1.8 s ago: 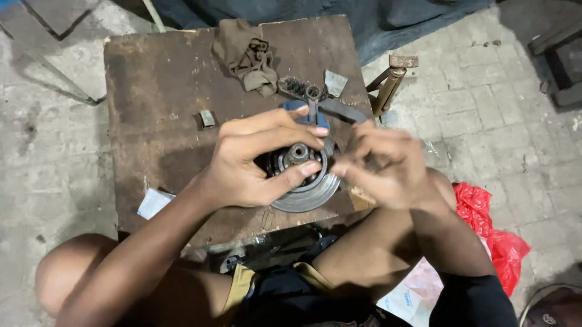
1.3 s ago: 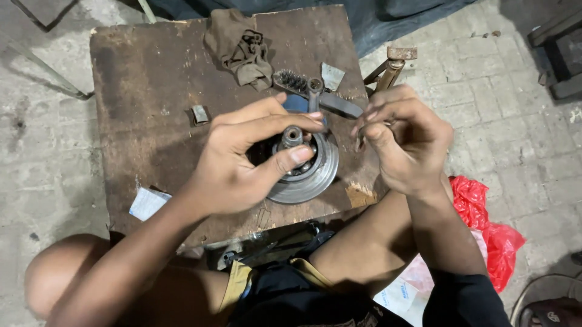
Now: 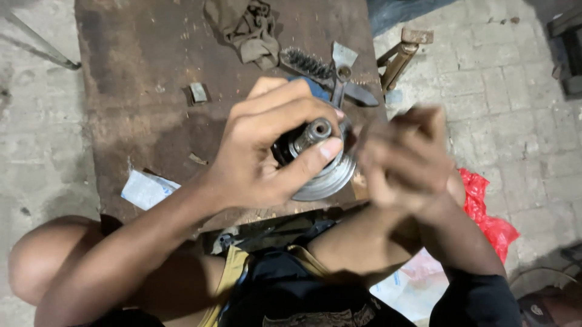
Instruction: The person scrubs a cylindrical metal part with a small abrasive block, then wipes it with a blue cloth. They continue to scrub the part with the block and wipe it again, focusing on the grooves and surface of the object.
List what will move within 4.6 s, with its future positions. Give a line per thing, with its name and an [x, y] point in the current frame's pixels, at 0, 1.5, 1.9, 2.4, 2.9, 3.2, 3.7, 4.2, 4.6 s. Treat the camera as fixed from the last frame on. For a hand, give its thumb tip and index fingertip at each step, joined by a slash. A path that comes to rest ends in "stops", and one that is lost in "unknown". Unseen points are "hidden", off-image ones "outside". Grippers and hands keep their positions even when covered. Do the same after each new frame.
metal crankshaft with connecting rod: [315, 154] [308, 155] [307, 145] [303, 146] [306, 146] [301, 150] [300, 150] [297, 148] [296, 154]
small folded abrasive piece: hidden [408, 65] [341, 135] [342, 135] [341, 127] [344, 146] [345, 145] [345, 144] [334, 160]
left hand: [332, 148]/[335, 139] [315, 154]/[320, 145] [308, 130]/[312, 125] [310, 124]/[314, 122] [309, 128]/[313, 126] [303, 131]/[306, 129] [305, 134]/[303, 137] [297, 130]/[298, 133] [299, 137]/[301, 141]
right hand: [361, 160]/[373, 150] [417, 69]/[413, 73] [351, 133]/[351, 127] [352, 181]/[342, 165] [350, 182]/[339, 151] [349, 186]/[338, 153] [344, 182]/[333, 148] [344, 176]/[335, 144] [347, 163]/[351, 175]

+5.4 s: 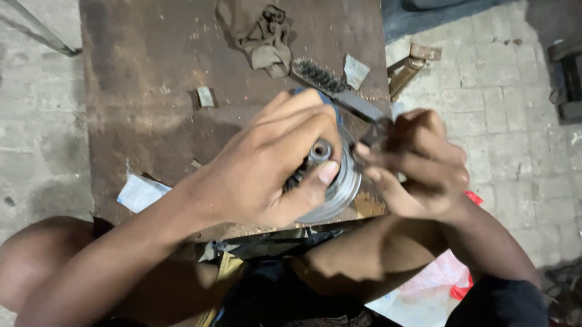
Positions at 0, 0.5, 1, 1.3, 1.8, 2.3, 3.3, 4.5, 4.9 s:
metal crankshaft with connecting rod: [326, 174] [323, 168] [329, 169] [331, 176] [334, 171] [329, 163] [292, 155] [273, 141] [293, 144]
small folded abrasive piece: [358, 160] hidden hidden hidden hidden hidden [354, 116] hidden hidden
left hand: [326, 171]/[330, 159] [328, 161]/[328, 156] [338, 163]/[334, 153] [340, 167]/[336, 159] [343, 165]/[340, 154] [336, 152]/[328, 149] [284, 135]/[285, 126] [279, 121]/[274, 106] [300, 117]/[296, 111]
right hand: [365, 164]/[361, 152] [356, 186]/[349, 179] [362, 183]/[356, 175] [358, 181]/[366, 194] [369, 176]/[364, 173] [366, 186]/[360, 180] [365, 114]/[365, 115] [287, 224]/[278, 219] [324, 150]/[321, 145]

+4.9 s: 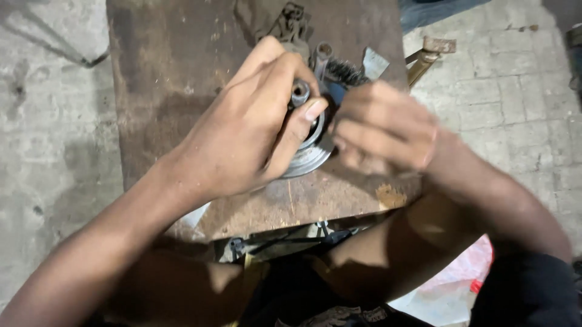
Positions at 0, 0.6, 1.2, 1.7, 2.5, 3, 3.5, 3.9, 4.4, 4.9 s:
metal crankshaft with connecting rod: [307, 125] [307, 122] [307, 124] [291, 112] [298, 119] [303, 123] [301, 121] [301, 120] [302, 126] [297, 116]
small folded abrasive piece: hidden hidden [337, 145] [332, 92] hidden hidden hidden hidden hidden hidden
left hand: [314, 97]/[309, 93] [311, 95]/[307, 93] [310, 96]/[306, 92] [289, 76]/[288, 78] [298, 87]/[296, 87] [303, 93]/[301, 93] [302, 92]/[298, 93] [301, 92]/[300, 89] [305, 97]/[302, 95] [295, 89]/[292, 86]
right hand: [336, 136]/[333, 130] [350, 150]/[333, 136] [348, 165]/[335, 150] [342, 106]/[333, 100] [333, 140]/[329, 140] [331, 144]/[329, 147] [342, 143]/[329, 143] [329, 128]/[341, 144] [338, 137]/[329, 151] [329, 137]/[329, 144]

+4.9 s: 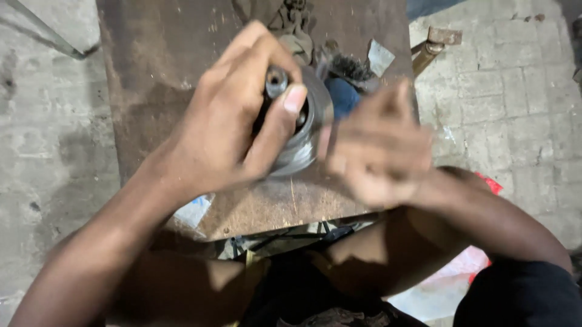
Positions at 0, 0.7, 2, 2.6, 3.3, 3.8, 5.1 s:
metal crankshaft with connecting rod: [298, 120] [299, 120] [287, 114] [297, 118] [311, 124] [311, 130] [311, 125]
small folded abrasive piece: hidden [331, 114] [342, 96] [329, 110] [337, 128] [337, 124] hidden
left hand: [297, 91]/[293, 88] [299, 91]/[298, 90] [280, 63]/[282, 65] [295, 83]/[298, 78] [318, 107]/[319, 94] [316, 109]/[316, 103] [317, 100]/[315, 94]
right hand: [330, 140]/[330, 147] [337, 122]/[337, 122] [350, 108]/[348, 104] [331, 140]/[330, 127] [341, 149]/[344, 135] [341, 159]/[340, 131] [340, 151]/[329, 157]

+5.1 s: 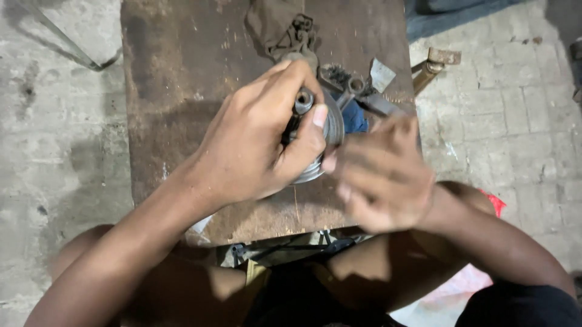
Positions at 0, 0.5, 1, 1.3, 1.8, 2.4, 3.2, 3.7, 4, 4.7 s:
metal crankshaft with connecting rod: [314, 133] [302, 124] [297, 126] [299, 131] [305, 129] [309, 130] [311, 131] [307, 129] stops
small folded abrasive piece: hidden hidden [336, 123] [333, 134] [333, 125] [333, 112] [332, 123] [331, 116] [331, 114] [330, 109]
left hand: [320, 110]/[318, 105] [305, 97]/[306, 94] [300, 90]/[303, 90] [305, 100]/[304, 98] [308, 100]/[308, 98] [311, 101]/[313, 99] [314, 99]/[315, 95] [305, 82]/[303, 83] [296, 78]/[294, 73] [298, 80]/[296, 75]
right hand: [342, 158]/[332, 164] [340, 154]/[332, 147] [345, 149]/[341, 145] [345, 153]/[347, 151] [325, 163]/[329, 166] [335, 163]/[331, 129] [341, 187]/[332, 141] [336, 166]/[332, 135] [327, 170]/[326, 130] [332, 155]/[328, 131]

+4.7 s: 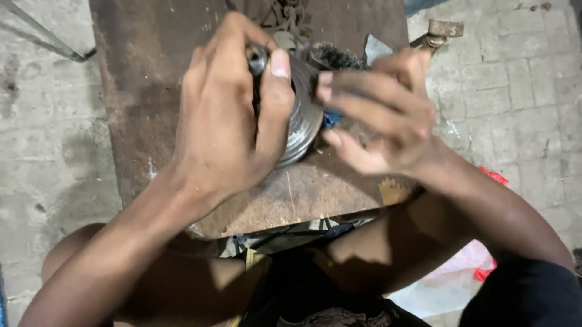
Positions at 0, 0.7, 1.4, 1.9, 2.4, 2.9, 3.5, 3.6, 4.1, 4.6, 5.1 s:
metal crankshaft with connecting rod: [289, 111] [293, 113] [298, 111] [303, 108] [298, 107] [296, 111] [302, 107] stops
small folded abrasive piece: [318, 93] hidden hidden hidden [329, 88] [324, 110] [332, 100] [335, 94] [351, 64] [328, 122] hidden
left hand: [278, 61]/[277, 56] [283, 62]/[282, 63] [293, 70]/[289, 66] [297, 70]/[294, 65] [291, 67]/[288, 60] [288, 71]/[288, 63] [297, 71]/[296, 64] [296, 66]/[293, 59] [305, 78]/[298, 65] [296, 68]/[294, 61] [297, 69]/[295, 59]
right hand: [323, 142]/[317, 117] [325, 152]/[315, 125] [330, 152]/[319, 135] [333, 149]/[324, 121] [334, 120]/[332, 91] [335, 119]/[333, 112] [335, 123]/[331, 113] [327, 128]/[326, 113] [369, 66]/[352, 74] [336, 137]/[329, 125] [343, 144]/[328, 129]

